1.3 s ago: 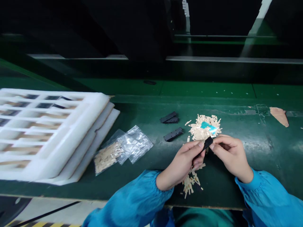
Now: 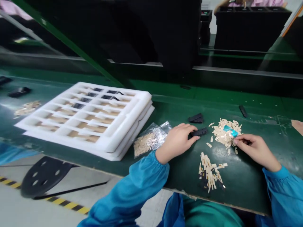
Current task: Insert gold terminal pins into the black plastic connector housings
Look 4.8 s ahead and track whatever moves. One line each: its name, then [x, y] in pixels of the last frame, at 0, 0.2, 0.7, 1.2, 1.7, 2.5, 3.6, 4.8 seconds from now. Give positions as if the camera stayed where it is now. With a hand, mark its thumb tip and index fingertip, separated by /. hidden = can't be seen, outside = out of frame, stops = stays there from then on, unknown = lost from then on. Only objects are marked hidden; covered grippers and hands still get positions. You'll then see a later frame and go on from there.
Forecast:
small gold and black terminal strip: hidden hidden [223, 167] [226, 165] [235, 139] [218, 166] [221, 145] [220, 144]
left hand: [199, 137]/[197, 131] [200, 136]/[198, 128] [212, 180]/[218, 161] [212, 178]/[216, 154] [213, 168]/[221, 158] [217, 162]/[215, 169] [220, 142]/[218, 146] [214, 145]/[219, 146]
right hand: [235, 142]/[233, 143] [236, 143]/[235, 143] [225, 170]/[228, 169] [230, 168]/[229, 173] [232, 139]/[232, 142] [218, 167]/[218, 173] [221, 147]/[219, 153] [222, 146]/[220, 154]

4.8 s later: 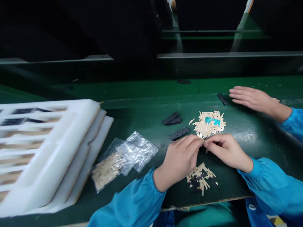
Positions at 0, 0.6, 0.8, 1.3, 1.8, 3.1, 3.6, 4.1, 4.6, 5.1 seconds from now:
black plastic connector housing: [179, 134] [179, 134] [179, 134] [179, 134] [179, 134] [179, 134] [179, 134] [181, 133] [198, 139] [202, 143]
small gold and black terminal strip: [205, 142] [208, 142] [207, 143] [207, 143] [206, 146] [206, 147] [207, 148] [208, 141] [205, 141] [206, 139]
left hand: [197, 145]/[203, 144] [205, 143]/[209, 143] [206, 143]/[207, 148] [204, 147]/[206, 147] [204, 149]/[207, 150] [207, 152]/[206, 157] [213, 150]/[205, 157] [180, 133]/[177, 137] [203, 143]/[203, 133] [205, 152]/[204, 135]
right hand: [206, 144]/[206, 152] [212, 146]/[210, 152] [210, 146]/[208, 153] [210, 145]/[206, 149] [210, 147]/[205, 151] [206, 148]/[208, 148] [206, 152]/[207, 154] [208, 143]/[209, 146] [208, 143]/[209, 146] [207, 140]/[210, 145]

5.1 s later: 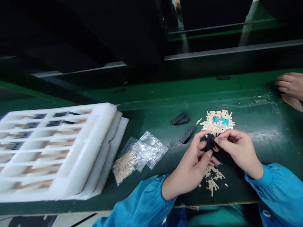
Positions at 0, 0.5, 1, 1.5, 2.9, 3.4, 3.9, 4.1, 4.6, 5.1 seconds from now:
right hand: [215, 139]/[218, 144] [215, 141]/[218, 145] [214, 141]/[218, 145] [213, 142]/[216, 143] [214, 145]/[218, 150] [214, 145]/[218, 148] [214, 143]/[217, 148] [213, 143]/[217, 148] [213, 146]/[216, 148] [213, 146]/[216, 149]

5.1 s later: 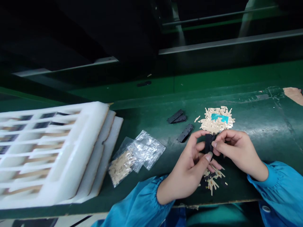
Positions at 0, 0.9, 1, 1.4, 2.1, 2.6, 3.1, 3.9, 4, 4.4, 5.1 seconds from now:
black plastic connector housing: [208, 143] [208, 144] [208, 144] [211, 147] [207, 145] [206, 153] [207, 156] [210, 153] [214, 153] [237, 71] [237, 71]
left hand: [213, 153]/[209, 136] [213, 153]/[209, 135] [213, 153]/[209, 135] [214, 156]/[214, 138] [213, 143]/[210, 158] [215, 148]/[211, 161] [214, 149]/[211, 163] [212, 149]/[205, 165] [212, 151]/[203, 166] [187, 131]/[188, 127] [207, 162]/[204, 167]
right hand: [212, 145]/[216, 148] [211, 146]/[216, 147] [211, 148]/[216, 144] [214, 141]/[221, 148] [214, 144]/[217, 145] [212, 151]/[218, 144] [220, 143]/[225, 147] [216, 152]/[226, 159] [214, 155]/[230, 161] [225, 116]/[229, 123] [214, 162]/[213, 168]

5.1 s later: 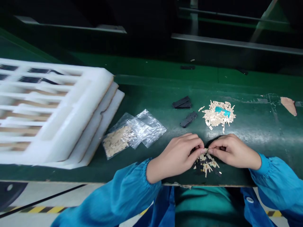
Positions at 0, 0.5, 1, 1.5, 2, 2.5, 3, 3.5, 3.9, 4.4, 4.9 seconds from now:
small gold and black terminal strip: [207, 151] [213, 135] [218, 130] [217, 135] [216, 131] [216, 132] [217, 135] [223, 144] [219, 134] stops
left hand: [205, 148]/[201, 153] [211, 132]/[211, 139] [214, 130]/[220, 132] [208, 127]/[210, 129] [215, 130]/[215, 135] [213, 134]/[218, 135] [214, 136]/[217, 138] [220, 144]/[214, 139] [218, 137]/[215, 137] [227, 137]/[212, 140] [217, 140]/[216, 139]
right hand: [210, 150]/[209, 155] [214, 140]/[212, 146] [216, 133]/[220, 145] [216, 139]/[218, 150] [218, 136]/[219, 142] [219, 134]/[215, 137] [219, 135]/[215, 140] [221, 145]/[219, 146] [220, 137]/[221, 138] [222, 134]/[221, 139] [219, 132]/[220, 135]

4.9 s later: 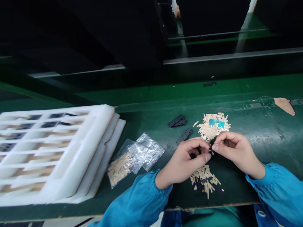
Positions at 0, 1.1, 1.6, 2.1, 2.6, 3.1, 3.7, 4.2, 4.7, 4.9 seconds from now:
black plastic connector housing: [185, 136] [186, 128] [204, 142] [206, 146] stops
small gold and black terminal strip: [212, 148] [211, 140] [210, 144] [211, 142] [211, 142] [211, 142] hidden hidden hidden hidden
left hand: [211, 156]/[210, 155] [188, 130]/[189, 122] [209, 150]/[205, 135] [209, 155]/[209, 138] [209, 154]/[210, 138] [209, 155]/[210, 140] [209, 156]/[209, 140] [208, 155]/[208, 139] stops
right hand: [211, 148]/[214, 149] [213, 138]/[213, 140] [211, 142]/[212, 144] [211, 143]/[213, 147] [210, 143]/[213, 147] [209, 143]/[213, 147] [209, 142]/[214, 147] [209, 146]/[213, 150] [209, 148]/[213, 151] [209, 151]/[212, 147]

